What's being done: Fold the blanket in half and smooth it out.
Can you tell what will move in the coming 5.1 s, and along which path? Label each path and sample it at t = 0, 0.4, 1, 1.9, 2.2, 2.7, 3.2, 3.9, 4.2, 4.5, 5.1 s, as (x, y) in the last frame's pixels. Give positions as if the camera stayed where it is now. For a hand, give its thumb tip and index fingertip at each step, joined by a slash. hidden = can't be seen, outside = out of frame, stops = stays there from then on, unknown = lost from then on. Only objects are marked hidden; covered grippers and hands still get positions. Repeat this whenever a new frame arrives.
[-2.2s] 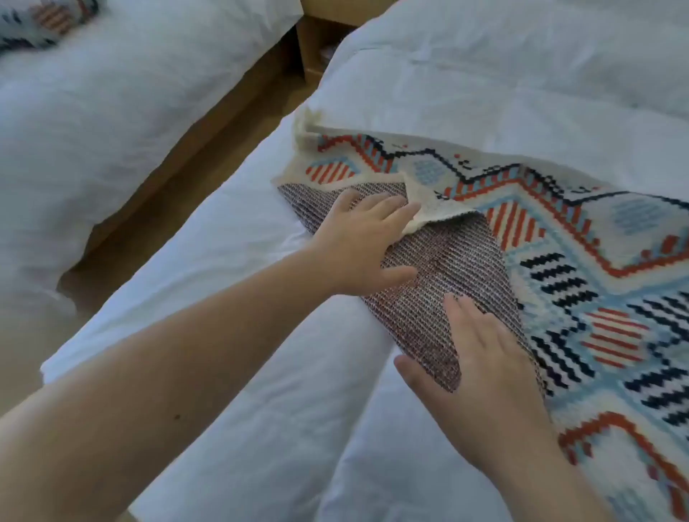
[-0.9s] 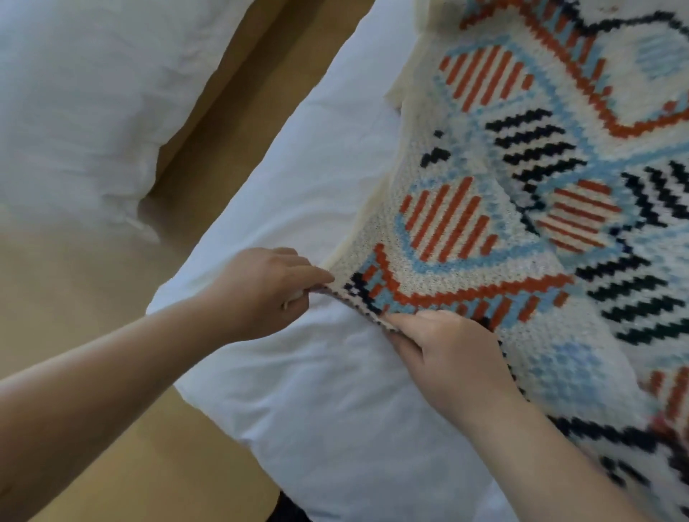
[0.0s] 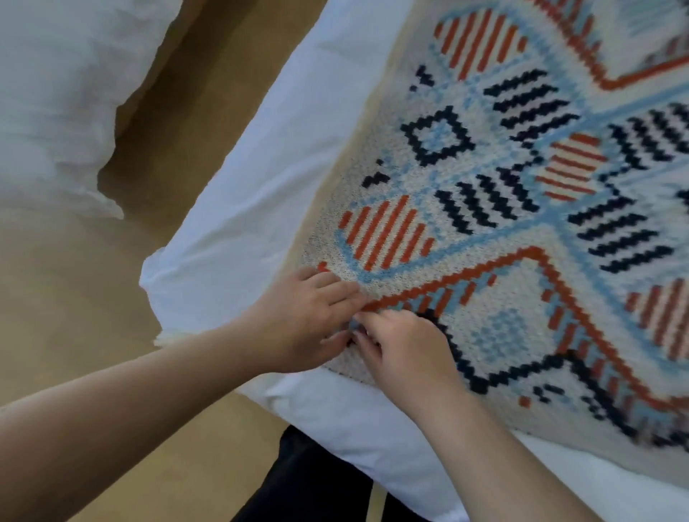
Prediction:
patterned knit blanket with tassels: (560, 183) outside outside outside outside outside outside (531, 226) (478, 204) (418, 219) (450, 234)
left hand: (347, 331)/(358, 302) (592, 429)/(590, 366) outside outside outside outside outside (312, 360)/(326, 316) (248, 328)/(281, 304) (179, 331)/(220, 319) (214, 204)/(267, 193)
right hand: (354, 327)/(352, 322) (593, 405)/(614, 366) outside outside outside outside outside (326, 379)/(347, 326) (276, 358)/(294, 310) (218, 341)/(238, 324) (192, 277)/(223, 273)

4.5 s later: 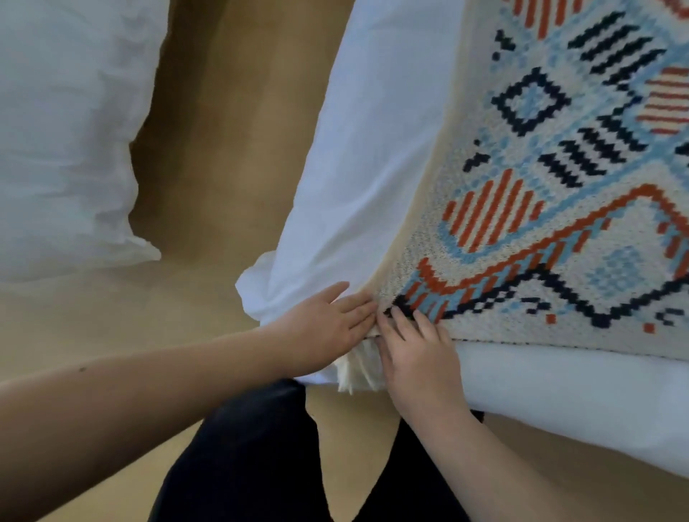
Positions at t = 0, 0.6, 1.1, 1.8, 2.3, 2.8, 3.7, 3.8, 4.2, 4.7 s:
patterned knit blanket with tassels: (581, 161) (632, 165) (601, 116) (601, 47) outside (619, 85) (679, 119) outside outside outside
left hand: (326, 344)/(362, 320) (365, 200)/(396, 179) (408, 48)/(456, 32) outside outside (399, 64)/(451, 94) (473, 229)/(453, 227) (537, 240)/(514, 230) (644, 262)/(619, 260) (619, 312)/(623, 293)
right hand: (382, 339)/(384, 320) (345, 283)/(365, 272) (398, 107)/(428, 124) (435, 6)/(474, 16) outside (405, 138)/(429, 181) (426, 315)/(430, 312) (500, 321)/(496, 315) (587, 342)/(583, 334) (572, 301)/(578, 360)

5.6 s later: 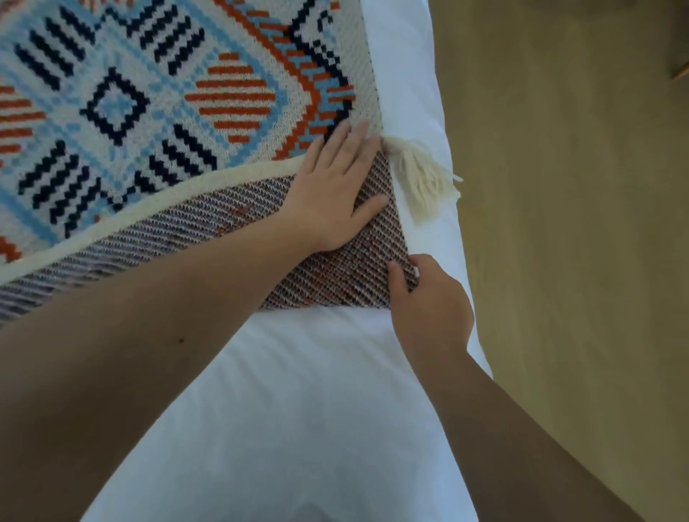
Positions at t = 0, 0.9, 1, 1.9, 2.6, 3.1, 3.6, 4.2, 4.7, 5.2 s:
patterned knit blanket with tassels: (172, 129) (226, 275) (205, 274) outside (35, 183) (8, 226) outside outside outside outside
left hand: (385, 194)/(370, 133) (401, 451)/(416, 380) (372, 437)/(388, 366) outside outside outside outside outside outside outside
right hand: (397, 259)/(404, 269) (403, 442)/(427, 409) (367, 417)/(390, 375) outside outside outside outside outside outside outside

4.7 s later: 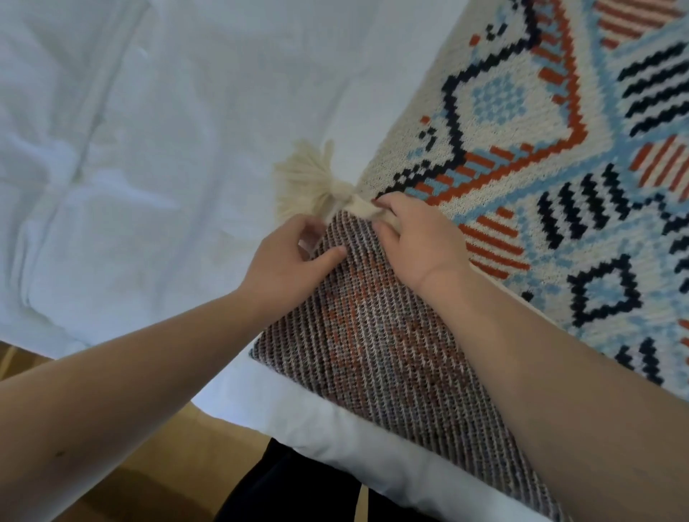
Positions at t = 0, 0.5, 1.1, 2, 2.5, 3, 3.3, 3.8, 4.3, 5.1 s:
patterned knit blanket with tassels: (560, 248) (574, 246) (593, 269) (685, 317) outside outside outside (672, 299) (623, 276) (633, 218)
left hand: (344, 244)/(328, 230) (370, 195)/(370, 188) (338, 208)/(333, 193) outside/(662, 416) outside outside outside (591, 351)/(556, 315) (451, 260)/(416, 233) (443, 172)/(408, 157)
right hand: (373, 214)/(372, 209) (381, 210)/(377, 184) (411, 330)/(453, 280) outside outside outside outside outside (482, 333)/(500, 280) (529, 230)/(539, 223)

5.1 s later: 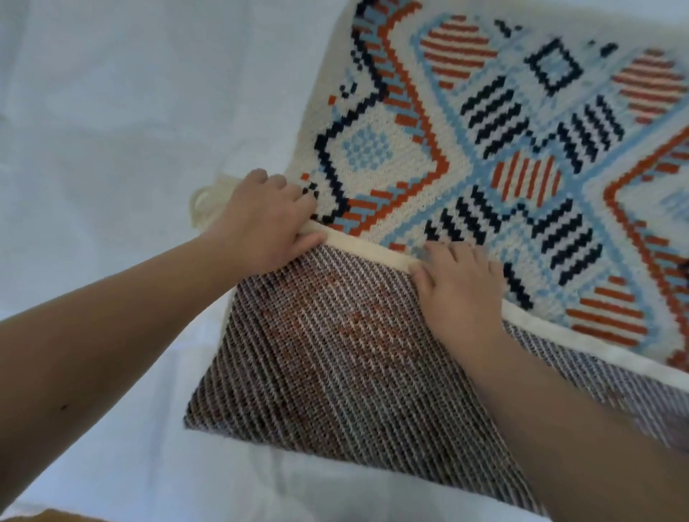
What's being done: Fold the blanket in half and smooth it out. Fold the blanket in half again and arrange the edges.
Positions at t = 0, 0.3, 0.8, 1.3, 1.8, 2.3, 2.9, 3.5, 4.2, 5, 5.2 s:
patterned knit blanket with tassels: (495, 237) (492, 252) (511, 259) (493, 283) (484, 312) (495, 320) (471, 356) (474, 360) (504, 340) (502, 279) (484, 282)
left hand: (327, 228)/(293, 220) (302, 239)/(268, 232) (380, 311)/(386, 251) (343, 359)/(327, 292) (240, 357)/(200, 359) (250, 394)/(207, 419) (196, 473)/(149, 501) (256, 394)/(277, 344) (279, 288)/(279, 278) (464, 247)/(435, 197) (443, 223)/(401, 202)
right hand: (420, 261)/(431, 250) (431, 311)/(461, 277) (459, 321)/(499, 282) (539, 408)/(575, 369) (663, 486)/outside outside outside outside outside (496, 276)/(520, 230) (497, 258)/(503, 246)

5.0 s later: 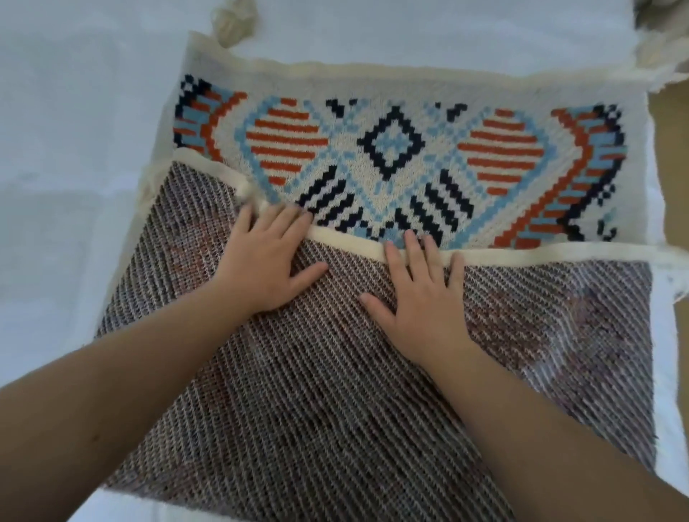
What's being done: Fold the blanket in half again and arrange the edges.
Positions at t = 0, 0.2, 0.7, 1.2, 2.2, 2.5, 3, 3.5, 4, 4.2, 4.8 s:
patterned knit blanket with tassels: (377, 291) (361, 295) (326, 290) (288, 274) (279, 242) (269, 245) (218, 205) (195, 204) (210, 225) (220, 222) (232, 234)
left hand: (328, 262)/(309, 212) (307, 240)/(274, 222) (226, 179)/(212, 165) (231, 147)/(217, 106) (210, 78)/(188, 84) (205, 68)/(195, 27) outside outside (137, 72)/(134, 50) (133, 59)/(123, 13) (164, 172)/(162, 162)
right hand: (364, 288)/(392, 237) (367, 270)/(380, 255) (325, 234)/(353, 192) (296, 168)/(321, 135) (240, 77)/(270, 59) (209, 76)/(234, 32) outside/(170, 15) outside outside outside/(94, 17) outside

